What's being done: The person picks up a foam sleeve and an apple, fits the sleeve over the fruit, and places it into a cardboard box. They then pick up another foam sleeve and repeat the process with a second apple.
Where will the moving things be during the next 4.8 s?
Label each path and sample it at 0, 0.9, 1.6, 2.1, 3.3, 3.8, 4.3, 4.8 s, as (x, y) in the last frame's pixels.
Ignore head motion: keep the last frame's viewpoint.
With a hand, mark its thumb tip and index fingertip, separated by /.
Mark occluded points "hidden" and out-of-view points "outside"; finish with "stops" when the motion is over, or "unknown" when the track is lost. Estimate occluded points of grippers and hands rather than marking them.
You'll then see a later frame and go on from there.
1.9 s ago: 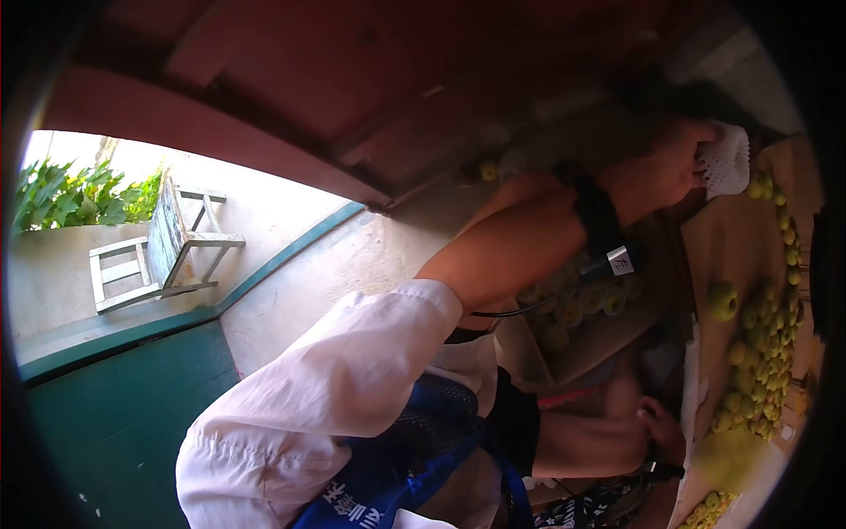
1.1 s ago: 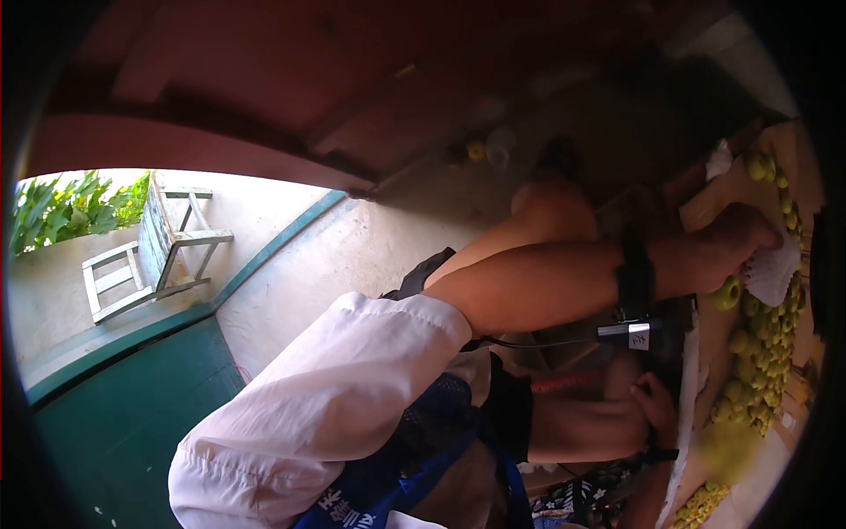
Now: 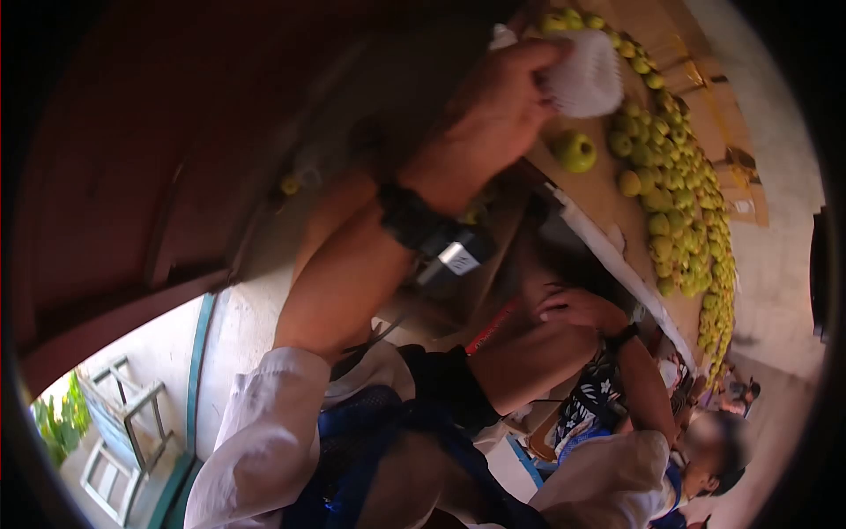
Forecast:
white foam net sleeve: (584, 74) (543, 59) (549, 69) (554, 75) (617, 164) (598, 184) (576, 205) (613, 179)
left hand: (556, 45)/(570, 40) (526, 40)/(534, 35) (538, 54)/(548, 47) (549, 59)/(555, 53) (622, 134)/(631, 147) (602, 156)/(604, 164) (573, 174)/(583, 184) (622, 153)/(622, 151)
right hand: (548, 319)/(541, 314) (534, 334)/(530, 329) (541, 333)/(539, 325) (534, 333)/(530, 323) (651, 172)/(619, 153) (636, 185)/(614, 166) (604, 196)/(594, 199) (636, 176)/(625, 177)

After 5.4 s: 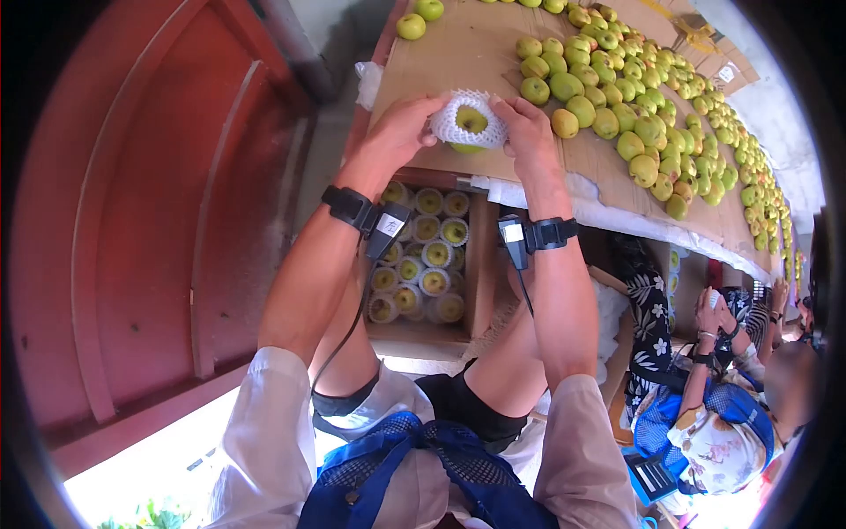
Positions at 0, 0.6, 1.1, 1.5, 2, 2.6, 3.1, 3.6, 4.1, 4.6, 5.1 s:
white foam net sleeve: (469, 122) (470, 127) (469, 129) (470, 128) (468, 130) (467, 132) (465, 128) (471, 125) (477, 127) (483, 122) (475, 157)
large green apple: (471, 126) (471, 124) (470, 124) (470, 123) (469, 126) (468, 126) (465, 122) (472, 119) (479, 120) (485, 116) hidden
left hand: (447, 95)/(454, 100) (448, 97)/(448, 110) (442, 101)/(444, 110) (441, 102)/(437, 111) (443, 103)/(439, 104) (439, 109)/(437, 109) (437, 101)/(438, 106) (441, 99)/(443, 113) (458, 96)/(473, 113) (475, 111)/(484, 114) (463, 114)/(478, 111)
right hand: (495, 98)/(492, 108) (495, 108)/(496, 114) (495, 109)/(493, 114) (498, 109)/(496, 117) (498, 113)/(501, 118) (499, 114)/(499, 118) (498, 110)/(496, 114) (502, 103)/(494, 107) (512, 104)/(500, 106) (523, 107)/(522, 104) (514, 100)/(507, 97)

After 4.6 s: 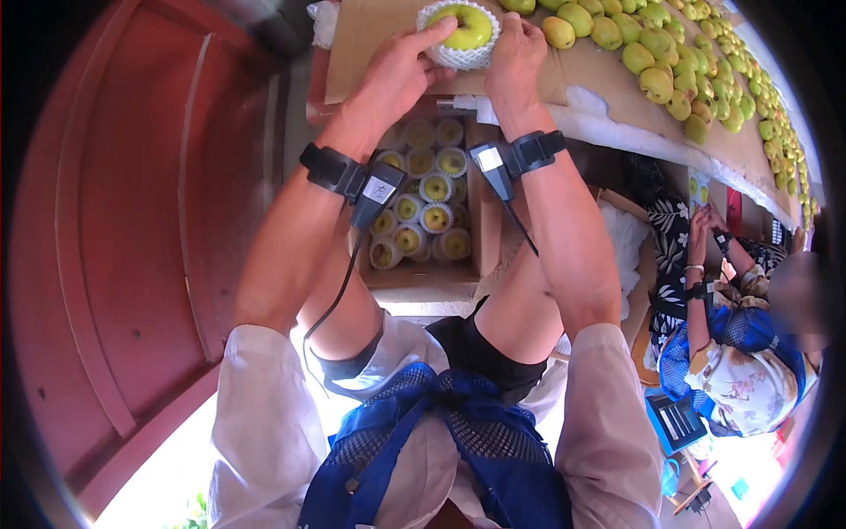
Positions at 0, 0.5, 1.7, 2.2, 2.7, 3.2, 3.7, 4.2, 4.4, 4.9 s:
white foam net sleeve: (459, 36) (455, 74) (385, 184) (411, 203) (408, 152) (402, 133) (404, 137) (404, 130) (407, 129) (403, 135)
large green apple: (460, 28) hidden (399, 187) (419, 200) (411, 150) (403, 133) stops
left hand: (443, 22)/(458, 25) (427, 26)/(447, 21) (407, 170)/(411, 163) (306, 125)/(307, 130) (261, 120)/(271, 117) (249, 125)/(258, 122) (247, 127)/(259, 125) (255, 124)/(265, 118) (255, 120)/(263, 118) (250, 124)/(254, 109)
right hand: (506, 16)/(506, 14) (492, 7)/(485, 7) (377, 214)/(390, 149) (409, 222)/(427, 180) (405, 166)/(419, 132) (398, 148)/(412, 112) (402, 155)/(412, 114) (398, 144)/(412, 116) (401, 147)/(413, 117) (403, 157)/(423, 119)

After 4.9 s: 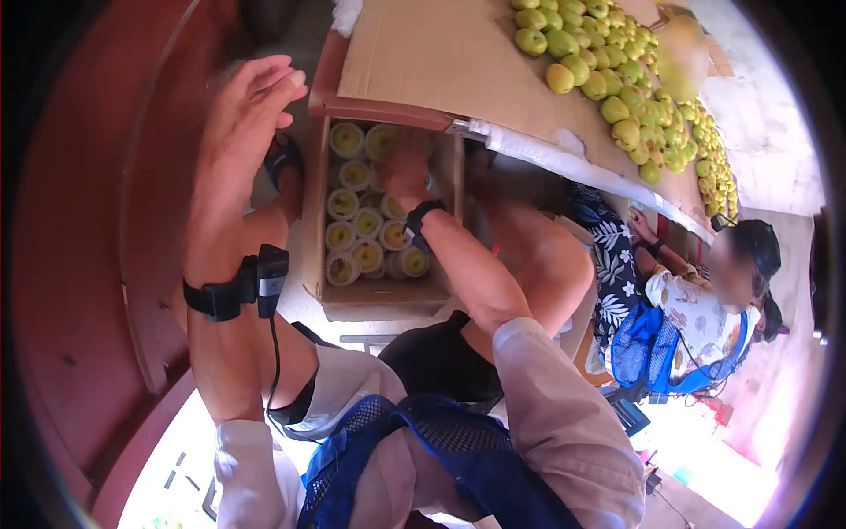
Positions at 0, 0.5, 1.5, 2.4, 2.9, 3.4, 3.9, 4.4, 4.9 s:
left hand: (298, 70)/(288, 61) (337, 47)/(339, 53) (453, 46)/(449, 58) (452, 41)/(453, 54) (431, 28)/(438, 43) (421, 18)/(432, 39) (415, 28)/(421, 40) (429, 29)/(426, 38) (439, 26)/(440, 40)
right hand: (377, 166)/(406, 129) (395, 253)/(399, 247) (683, 467)/(675, 473) (688, 450)/(686, 454) (685, 439)/(676, 456) (686, 424)/(670, 445) (624, 296)/(614, 290) (555, 251)/(561, 250) (576, 253)/(573, 254)

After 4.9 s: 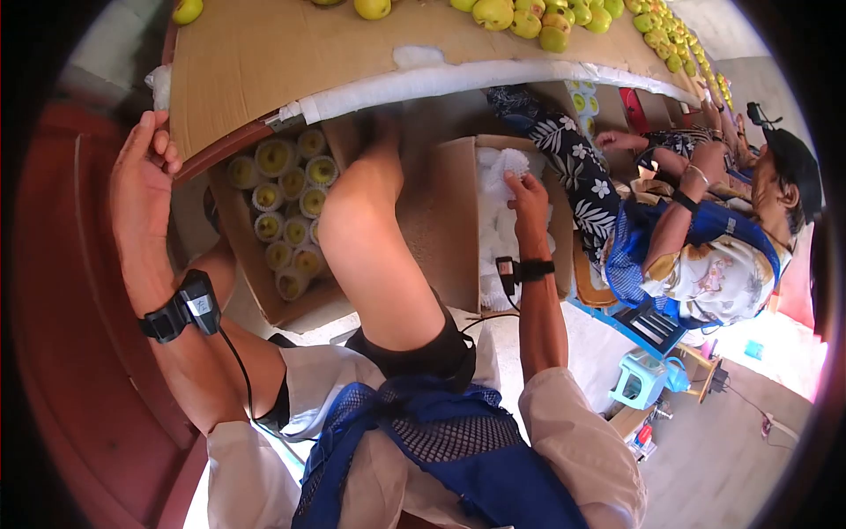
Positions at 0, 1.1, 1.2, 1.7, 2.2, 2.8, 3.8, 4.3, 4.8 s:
white foam net sleeve: (509, 169) (245, 146) (244, 148) (234, 142) (241, 152) (231, 175) (262, 141) (280, 157) (240, 150)
left hand: (146, 119)/(165, 115) (225, 144)/(234, 110) (224, 152)/(235, 112) (188, 158)/(213, 118) (225, 156)/(229, 119) (209, 165)/(207, 136) (231, 183)/(222, 163) (223, 164)/(206, 148) (190, 143)/(181, 127)
right hand: (507, 173)/(507, 174) (242, 136)/(220, 133) (254, 128)/(230, 129) (258, 112)/(242, 99) (246, 142)/(232, 127) (251, 136)/(240, 159) (285, 95)/(284, 105) (292, 94)/(280, 107) (275, 96)/(253, 112)

